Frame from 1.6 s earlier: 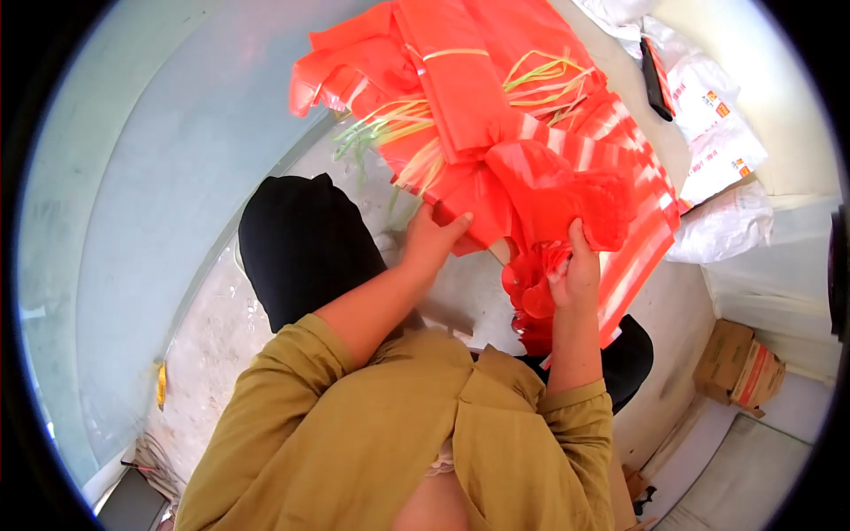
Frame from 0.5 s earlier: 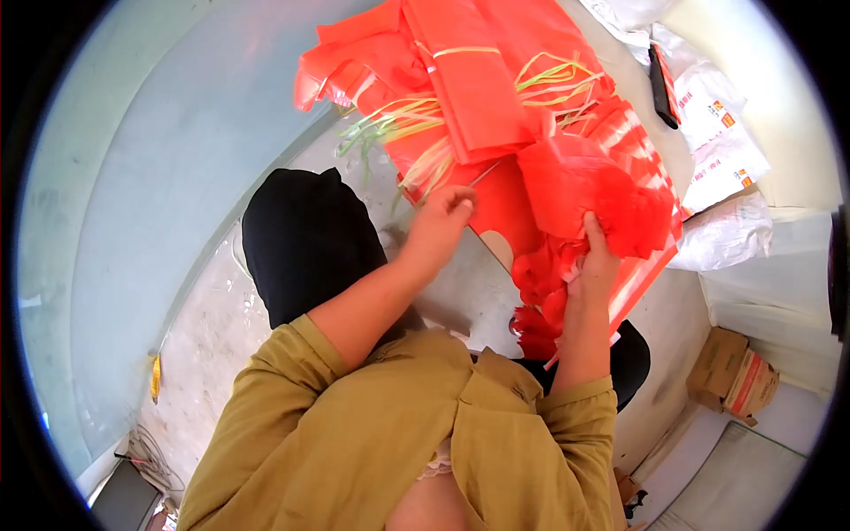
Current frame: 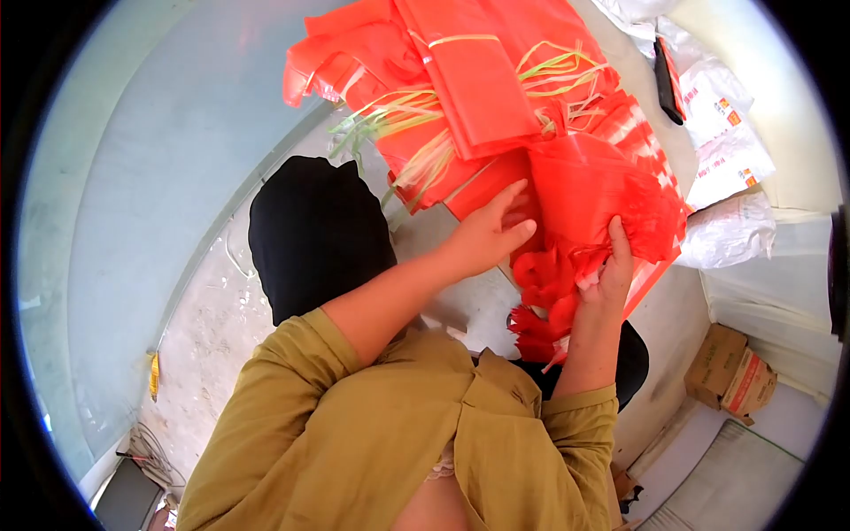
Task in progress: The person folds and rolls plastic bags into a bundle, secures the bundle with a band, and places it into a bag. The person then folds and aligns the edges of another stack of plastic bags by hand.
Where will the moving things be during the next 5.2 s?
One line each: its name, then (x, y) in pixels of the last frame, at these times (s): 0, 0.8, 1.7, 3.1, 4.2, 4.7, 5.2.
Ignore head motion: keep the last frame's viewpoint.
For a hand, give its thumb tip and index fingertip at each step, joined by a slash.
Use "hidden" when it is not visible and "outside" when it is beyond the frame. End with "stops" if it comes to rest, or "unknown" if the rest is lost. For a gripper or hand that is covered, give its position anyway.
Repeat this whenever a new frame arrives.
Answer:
large stack of red-and-white striped bags: (611, 206) (596, 221) stops
left hand: (535, 229)/(521, 183) (467, 190)/(473, 186) (486, 223)/(467, 184) (496, 238)/(501, 219) (525, 266)/(524, 236) (532, 271)/(535, 264) (523, 289)/(514, 286)

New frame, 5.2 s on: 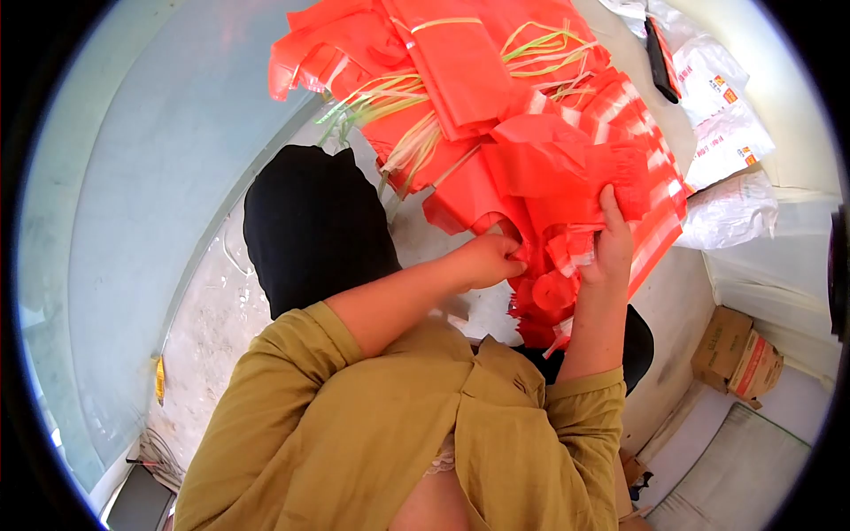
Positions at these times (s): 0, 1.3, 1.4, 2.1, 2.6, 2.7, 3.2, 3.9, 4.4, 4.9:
large stack of red-and-white striped bags: (595, 195) (592, 209) (592, 209) (592, 203) (590, 204) (590, 204) (591, 203) (591, 207) (596, 232) (585, 229)
left hand: (523, 271)/(514, 268) (467, 185)/(473, 193) (463, 188)/(468, 203) (436, 209)/(437, 208) (481, 211)/(480, 189) (463, 185)/(466, 170) (479, 218)/(466, 219) (473, 214)/(458, 212) (458, 177)/(474, 181) (452, 218)/(456, 185)
right hand: (608, 184)/(594, 169) (588, 199)/(561, 178) unknown

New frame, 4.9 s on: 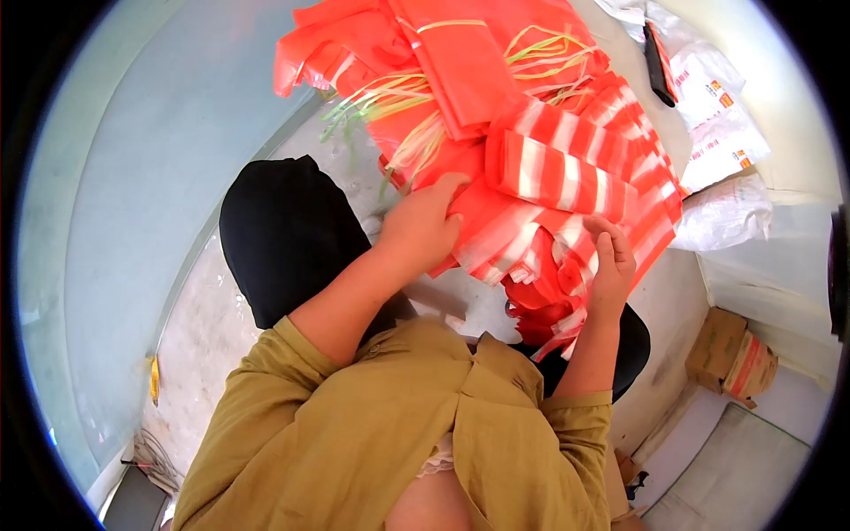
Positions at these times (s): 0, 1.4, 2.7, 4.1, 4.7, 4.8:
left hand: (455, 216)/(459, 184) (483, 214)/(490, 193) (503, 227)/(518, 213) (520, 271)/(541, 260) (535, 266)/(538, 261) (530, 272)/(539, 264)
right hand: (598, 236)/(592, 217) (509, 254)/(523, 229) (542, 237)/(515, 226) (550, 301)/(554, 265) (577, 269)/(572, 252) (577, 268)/(573, 253)

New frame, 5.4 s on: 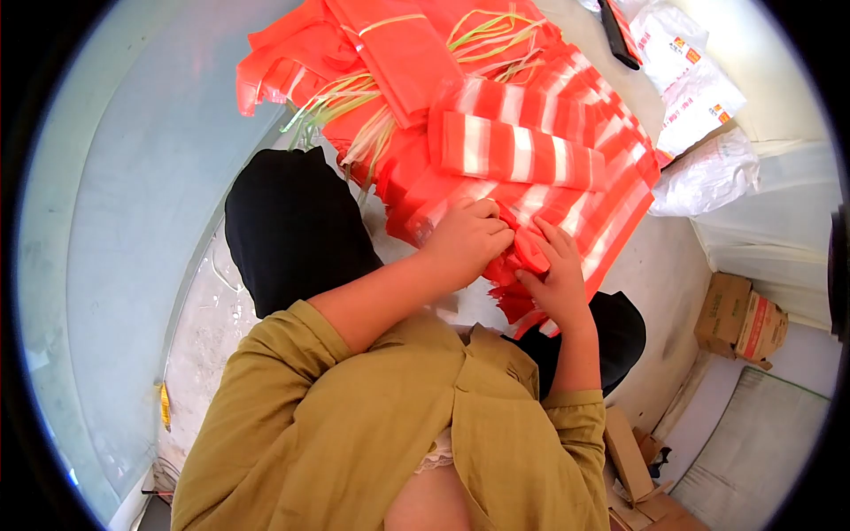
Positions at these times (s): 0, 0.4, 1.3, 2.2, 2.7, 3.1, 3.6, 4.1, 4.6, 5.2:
folded bundle of red-and-white striped bags: (518, 135) (518, 135) (518, 135) (518, 135) (518, 135) (518, 135) (517, 139) (519, 160) (517, 162) (543, 184)
large stack of red-and-white striped bags: (555, 204) (556, 205) (558, 206) (559, 205) (568, 211) (580, 209) (584, 203) (609, 202) stops
left hand: (498, 248)/(503, 239) (499, 242)/(508, 231) (496, 249)/(510, 239) (488, 246)/(492, 241) (487, 261)/(493, 250) (499, 251)/(515, 230) (459, 168)/(455, 142) (482, 212)/(480, 205) (450, 188)/(430, 150) (510, 238)/(512, 224)
right hand: (532, 263)/(528, 234) (542, 246)/(537, 219) (535, 263)/(535, 231) (538, 251)/(536, 224) (510, 287)/(515, 244) (577, 234)/(575, 219) (560, 233)/(561, 218) (554, 233)/(559, 207) (509, 217)/(524, 177) (561, 219)/(556, 195)

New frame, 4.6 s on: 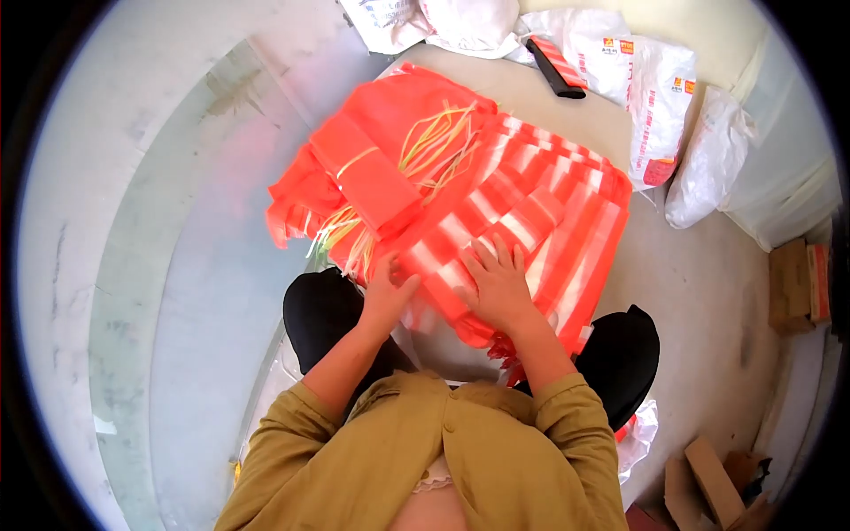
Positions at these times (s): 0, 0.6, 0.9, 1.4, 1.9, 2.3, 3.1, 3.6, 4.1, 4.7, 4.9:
folded bundle of red-and-white striped bags: (478, 239) (501, 249) (513, 254) (509, 259) (496, 258) (483, 275) (487, 286) (486, 301) (493, 305) (496, 298) (493, 297)
left hand: (415, 278)/(397, 253) (460, 303)/(457, 293) (471, 338)/(477, 314) (459, 322)/(470, 306) (419, 291)/(422, 281) (446, 299)/(444, 293) (454, 325)/(458, 297) (474, 367)/(480, 312) (367, 248)/(367, 237) (313, 248)/(310, 243) (313, 247)/(311, 246)
right hand: (460, 288)/(466, 252) (499, 275)/(492, 257) (493, 280)/(487, 257) (508, 302)/(491, 274) (496, 299)/(479, 276) (491, 315)/(475, 277) (519, 314)/(542, 277) (495, 305)/(534, 263) (505, 307)/(530, 266) (509, 298)/(535, 262) (510, 298)/(535, 261)

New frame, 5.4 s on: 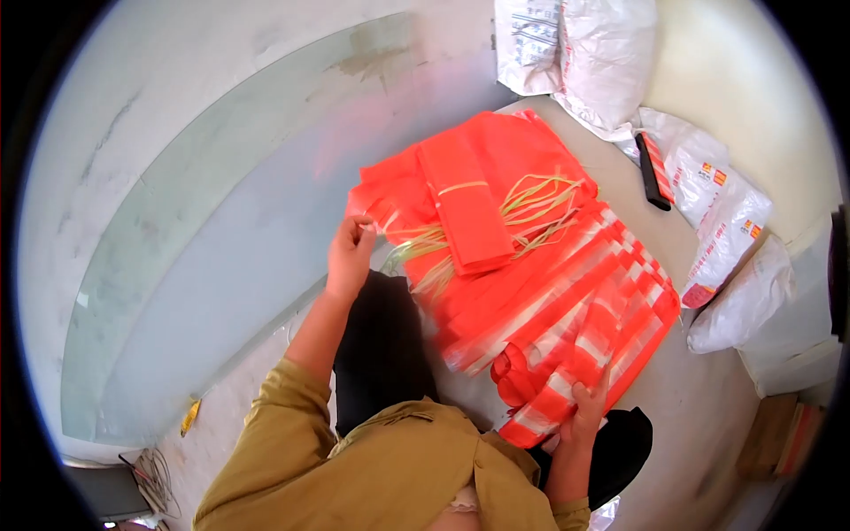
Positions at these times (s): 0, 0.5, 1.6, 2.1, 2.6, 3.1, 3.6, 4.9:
folded bundle of red-and-white striped bags: (571, 368) (605, 385) (692, 365) stops
yellow tying band: (402, 232) hidden (662, 378) (649, 360) (615, 334) (638, 331) (621, 319) (616, 361)
left hand: (370, 227)/(373, 227) (519, 380)/(521, 354) (613, 336)/(602, 328) (589, 339)/(600, 320) (601, 358)/(617, 342) (593, 330)/(595, 328) (608, 352)/(624, 340) (615, 351)/(613, 351)
right hand: (573, 384)/(603, 355) (523, 403)/(539, 355) (668, 389)/(662, 395) (662, 369)/(657, 363) (627, 355)/(627, 348) (640, 353)/(636, 346) (607, 355)/(602, 350) (619, 366)/(620, 366)

